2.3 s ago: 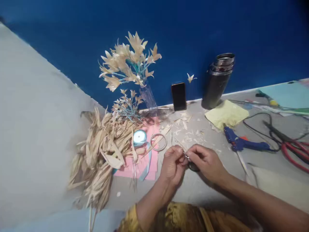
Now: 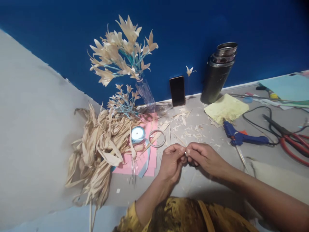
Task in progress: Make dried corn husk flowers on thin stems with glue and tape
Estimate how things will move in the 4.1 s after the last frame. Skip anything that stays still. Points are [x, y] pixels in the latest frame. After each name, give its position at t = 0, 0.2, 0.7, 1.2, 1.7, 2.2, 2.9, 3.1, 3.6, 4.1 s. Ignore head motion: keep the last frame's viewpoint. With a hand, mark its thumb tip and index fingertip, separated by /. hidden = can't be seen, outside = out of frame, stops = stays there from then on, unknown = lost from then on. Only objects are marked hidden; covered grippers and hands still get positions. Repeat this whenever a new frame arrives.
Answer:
thin wire flower stem: [185, 153] [186, 153] [187, 149] [189, 151] [191, 156] [190, 149] [193, 148] hidden hidden hidden
beige cloth: [282, 180] [282, 180] [282, 180] [282, 180] [282, 180] [282, 180] [282, 180] [282, 180] [298, 199] [287, 184]
left hand: [186, 148]/[184, 155] [187, 148]/[184, 155] [186, 145]/[184, 153] [192, 151]/[190, 158] [197, 159]/[188, 159] [193, 150]/[189, 149] [196, 150]/[191, 149] [248, 208]/[251, 215] [251, 211]/[258, 210] [232, 189]/[241, 185]
right hand: [185, 150]/[187, 160] [186, 150]/[190, 160] [188, 148]/[189, 149] [190, 149]/[197, 156] [190, 154]/[196, 160] [190, 149]/[189, 141] [192, 128]/[189, 131] [220, 105]/[211, 113] [265, 168]/[261, 171] [243, 149]/[240, 153]

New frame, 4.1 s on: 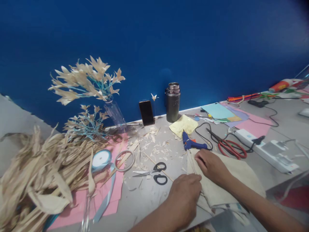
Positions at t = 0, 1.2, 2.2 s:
blue hot glue gun: [190, 144] [195, 135] [185, 135]
beige cloth: [225, 180] [211, 171] [211, 171]
left hand: [196, 203]/[203, 195] [181, 183]/[183, 184] [190, 152]/[184, 155]
right hand: [198, 158]/[198, 163] [204, 139]/[201, 138] [196, 144]/[195, 143]

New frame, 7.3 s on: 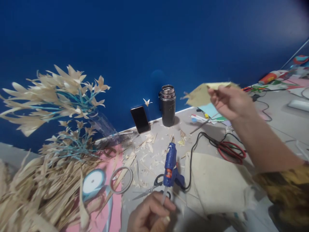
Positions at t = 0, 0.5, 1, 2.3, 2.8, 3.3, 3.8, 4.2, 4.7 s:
blue hot glue gun: hidden hidden hidden [182, 164] [185, 155] [181, 146] [184, 139] [190, 144] [193, 152]
yellow paper sheet: [208, 93] [192, 113] [184, 130] [186, 129] [187, 131] [187, 135] stops
thin wire flower stem: hidden hidden hidden [178, 196] [179, 174] [176, 160] [185, 149] [201, 171] [167, 178]
right hand: [215, 88]/[223, 89] [188, 122]/[192, 124] [205, 137]/[196, 131] [197, 134]/[202, 136] [197, 142]/[199, 144] [195, 143]/[201, 146] [216, 132]/[213, 134] [197, 149]/[190, 141] [202, 156]/[193, 149]

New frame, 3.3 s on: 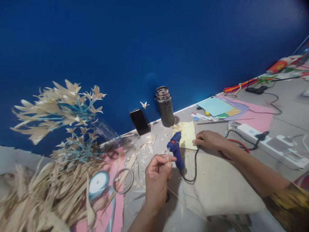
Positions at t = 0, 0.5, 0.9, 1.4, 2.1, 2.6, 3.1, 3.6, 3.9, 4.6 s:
blue hot glue gun: [175, 148] [180, 140] [188, 144] [193, 150] [197, 149] [189, 150] stops
thin wire flower stem: [169, 162] [180, 150] [193, 172] [162, 179] [165, 197] [160, 206] [133, 181] [135, 178] [137, 177] [135, 179]
small corn husk petal: hidden hidden hidden hidden hidden hidden hidden hidden [149, 143] [144, 151]
left hand: [171, 160]/[167, 165] [184, 148]/[178, 154] [200, 173]/[191, 175] [165, 177]/[164, 177] [168, 195]/[165, 196] [162, 207]/[162, 209] [133, 184]/[135, 186] [134, 180]/[135, 179] [137, 181]/[140, 179] [136, 179]/[137, 182]
right hand: [194, 143]/[200, 145] [214, 131]/[212, 132] [194, 150]/[187, 142] [200, 156]/[191, 149] [201, 156]/[195, 151] [183, 154]/[185, 153] [172, 169]/[177, 172] [168, 159]/[173, 164] [156, 146]/[152, 145] [146, 149]/[148, 151]

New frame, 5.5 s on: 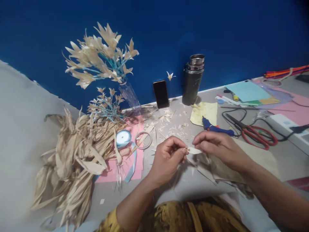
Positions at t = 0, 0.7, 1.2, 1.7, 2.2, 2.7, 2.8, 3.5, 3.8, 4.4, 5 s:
thin wire flower stem: [186, 150] [187, 133] [192, 120] [192, 119] [192, 117] stops
small corn husk petal: [194, 151] [191, 130] hidden hidden hidden hidden hidden hidden hidden hidden hidden
left hand: [190, 148]/[186, 150] [190, 131]/[185, 134] [197, 115]/[191, 118] [193, 115]/[189, 118] [195, 113]/[190, 116] stops
right hand: [197, 145]/[195, 148] [191, 135]/[189, 138] [220, 132]/[209, 127] [213, 129]/[212, 124] [209, 132]/[206, 133] [210, 132]/[206, 134] [210, 132]/[207, 133] [208, 131]/[209, 133] [208, 131]/[209, 134] [207, 132]/[208, 135] [217, 128]/[214, 127]

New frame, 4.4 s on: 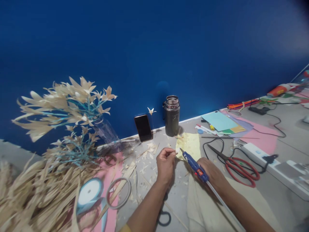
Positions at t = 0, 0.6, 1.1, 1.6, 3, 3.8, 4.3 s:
blue hot glue gun: [195, 167] [198, 159] [193, 165] [197, 159] [197, 163] stops
thin wire flower stem: [176, 154] [176, 153] [176, 153] [177, 153] [186, 158] [182, 157] [182, 159]
left hand: [177, 152]/[174, 153] [177, 151]/[174, 152] [176, 152]/[175, 153] [178, 151]/[173, 152] [188, 157]/[184, 157] [183, 154]/[180, 157] [185, 156]/[182, 157]
right hand: [195, 172]/[197, 175] [203, 163]/[200, 163] [199, 168]/[194, 168] [204, 165]/[198, 160] [185, 148]/[186, 150] [185, 154]/[184, 152] [187, 156]/[188, 159]

